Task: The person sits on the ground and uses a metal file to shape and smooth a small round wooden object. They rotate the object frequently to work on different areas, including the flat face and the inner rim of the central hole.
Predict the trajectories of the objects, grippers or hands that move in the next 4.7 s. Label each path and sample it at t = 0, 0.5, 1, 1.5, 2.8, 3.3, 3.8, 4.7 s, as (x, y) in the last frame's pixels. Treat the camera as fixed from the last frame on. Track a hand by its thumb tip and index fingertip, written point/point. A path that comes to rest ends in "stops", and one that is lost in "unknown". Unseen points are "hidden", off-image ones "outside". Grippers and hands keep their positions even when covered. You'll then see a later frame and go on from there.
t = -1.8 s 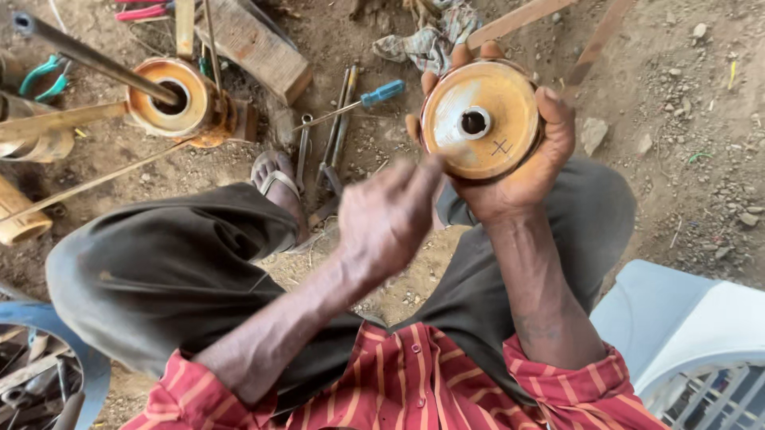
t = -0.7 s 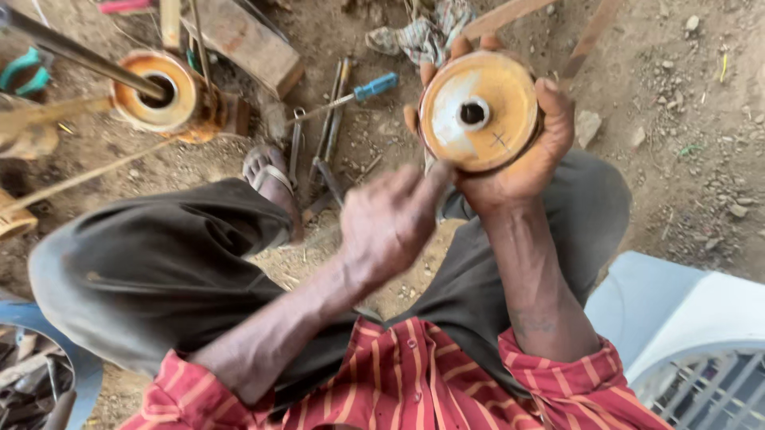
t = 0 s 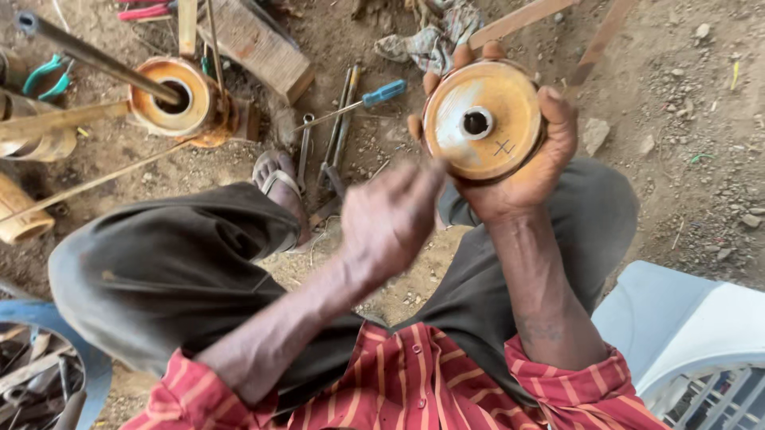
rusty round impeller disc: (483, 121) (478, 121) (483, 118) (486, 116) (498, 109) (496, 108) stops
left hand: (413, 172)/(437, 145) (418, 183)/(436, 149) (405, 182)/(422, 149) (408, 185)/(426, 149) (408, 181)/(428, 141) (404, 183)/(425, 141) (406, 181)/(424, 148) (405, 179)/(423, 147)

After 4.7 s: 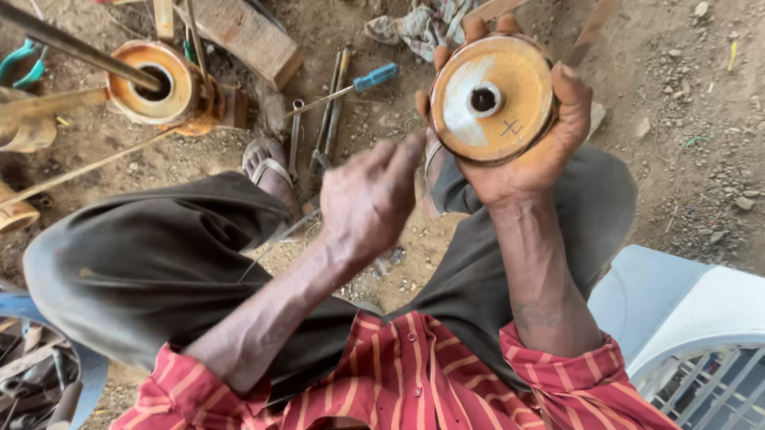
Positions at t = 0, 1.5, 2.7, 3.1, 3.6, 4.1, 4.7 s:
rusty round impeller disc: (491, 99) (484, 99) (476, 114) (484, 106) (458, 139) (424, 162) (412, 159)
thin metal wire: (258, 260) hidden hidden hidden hidden hidden (290, 298)
left hand: (404, 174)/(422, 141) (418, 165)/(432, 141) (422, 174)/(443, 145) (324, 80)/(328, 67) (255, 172)/(264, 162) (299, 279)/(324, 238) (362, 230)/(377, 191)
right hand: (566, 79)/(503, 47) (562, 76)/(498, 39) (550, 78)/(487, 52) (566, 74)/(490, 37) (510, 99)/(445, 77) (492, 139)/(419, 102) (484, 124)/(404, 107)

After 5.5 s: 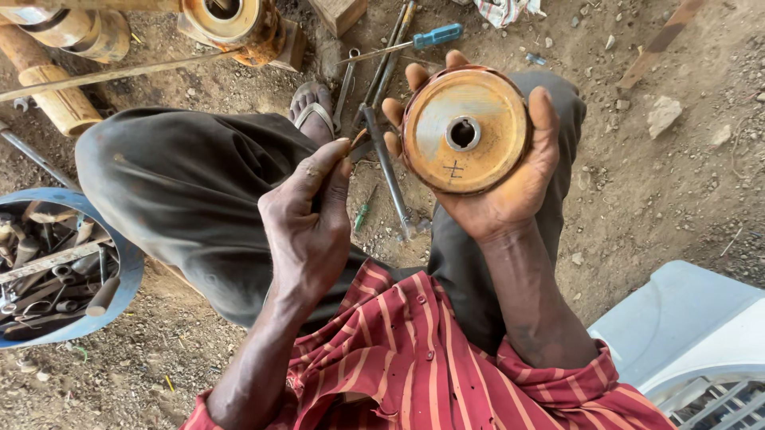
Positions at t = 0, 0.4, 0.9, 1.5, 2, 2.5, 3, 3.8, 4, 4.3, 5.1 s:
rusty round impeller disc: (465, 130) (443, 146) (408, 148) (413, 157) (418, 159) (440, 164) (443, 154) (433, 167) (462, 156) (405, 215) (462, 189)
thin metal wire: (356, 136) (381, 155) (351, 143) hidden hidden hidden (407, 177) (397, 192) (252, 324) hidden hidden
left hand: (346, 161)/(344, 143) (396, 172)/(409, 187) (374, 160)/(378, 174) (391, 178)/(388, 178) (397, 181)/(402, 176) (420, 189)/(434, 178) (393, 205)/(393, 179) (375, 237)/(386, 193) (370, 258)/(370, 226) unknown
right hand: (545, 89)/(455, 64) (505, 104)/(429, 79) (454, 115)/(427, 100) (412, 145)/(422, 117) (464, 115)/(426, 122) (466, 106)/(415, 132) (482, 102)/(458, 137) (459, 117)/(456, 121) (425, 148)/(468, 121) (372, 216)/(421, 170) (497, 142)/(471, 153)

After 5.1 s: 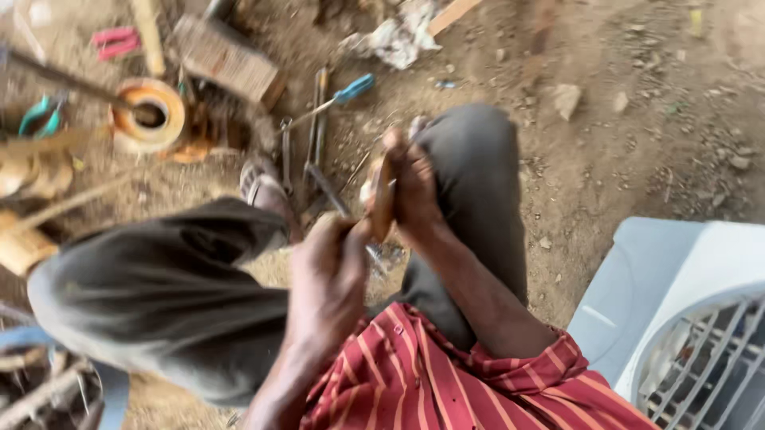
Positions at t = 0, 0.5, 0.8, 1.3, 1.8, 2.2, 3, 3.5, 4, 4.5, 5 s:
rusty round impeller disc: (382, 195) (384, 171) (386, 171) (385, 177) (390, 172) (382, 192) (374, 182) (370, 182) (379, 185) (370, 217) (374, 216)
thin metal wire: hidden (351, 221) (359, 209) (283, 334) (360, 204) (351, 226) (352, 212) (346, 214) (264, 370) (339, 223) (312, 228)
left hand: (350, 239)/(356, 240) (336, 255)/(343, 213) (349, 257)/(349, 206) (346, 261)/(347, 211) (349, 258)/(353, 212) (336, 276)/(341, 237) (340, 269)/(344, 218) (339, 268)/(344, 216) (339, 266)/(321, 228) (335, 240)/(330, 211) (330, 244)/(321, 215)
right hand: (394, 146)/(380, 162) (398, 109)/(388, 134) (399, 115)/(386, 119) (402, 115)/(387, 120) (412, 112)/(391, 118) (396, 125)/(393, 151) (404, 121)/(385, 150) (401, 128)/(395, 163) (405, 123)/(379, 128) (364, 147)/(366, 182) (354, 155)/(361, 188)

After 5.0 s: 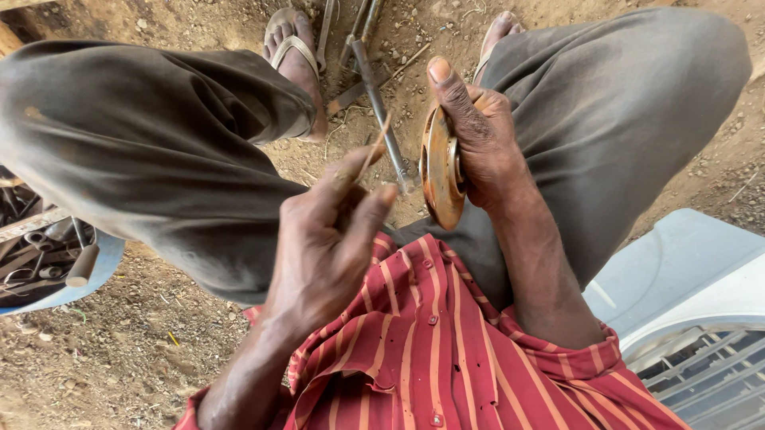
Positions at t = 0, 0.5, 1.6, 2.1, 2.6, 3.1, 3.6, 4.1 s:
rusty round impeller disc: (442, 165) (440, 162) (405, 151) (403, 152) (397, 153) (407, 148) (441, 153) (440, 144)
thin metal wire: (366, 162) (412, 170) (348, 121) (351, 124) (335, 132) (380, 166) (342, 122) (382, 128)
left hand: (386, 191)/(379, 147) (431, 197)/(425, 153) (361, 135)/(377, 131) (370, 139)/(379, 130) (355, 153)/(370, 127) (394, 193)/(391, 136) (349, 149)/(361, 161) (400, 150)/(417, 157)
right hand: (446, 73)/(435, 121) (447, 70)/(425, 129) (410, 97)/(383, 138) (405, 97)/(374, 135) (426, 90)/(396, 108) (443, 100)/(406, 101) (521, 57)/(417, 77) (493, 60)/(405, 90)

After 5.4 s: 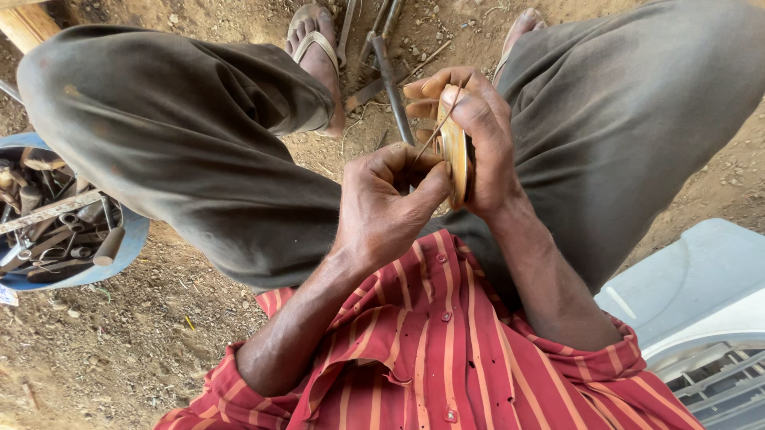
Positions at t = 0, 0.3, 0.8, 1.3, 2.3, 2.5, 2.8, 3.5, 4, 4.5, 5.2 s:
rusty round impeller disc: (453, 146) (451, 147) (464, 141) (476, 124) (481, 120) (481, 121) (478, 124) (467, 128) (462, 122) (463, 121) (452, 117)
thin metal wire: (426, 146) (425, 144) (425, 136) (459, 145) (445, 152) (444, 148) (314, 279) (320, 272) (313, 263) (316, 294) (298, 286)
left hand: (444, 169)/(444, 172) (440, 169)/(443, 169) (408, 162)/(426, 150) (420, 205)/(443, 154) (419, 199)/(435, 151) (415, 197)/(434, 148) (413, 202)/(435, 151) (416, 190)/(440, 123) (407, 186)/(426, 117) (401, 205)/(415, 142) (387, 204)/(400, 141)
right hand: (457, 101)/(432, 90) (457, 101)/(428, 91) (505, 69)/(439, 80) (517, 58)/(479, 72) (529, 69)/(511, 48) (546, 42)/(519, 77) (536, 42)/(515, 88) (510, 44)/(499, 94) (479, 57)/(484, 73) (474, 60)/(490, 74) (452, 63)/(487, 68)

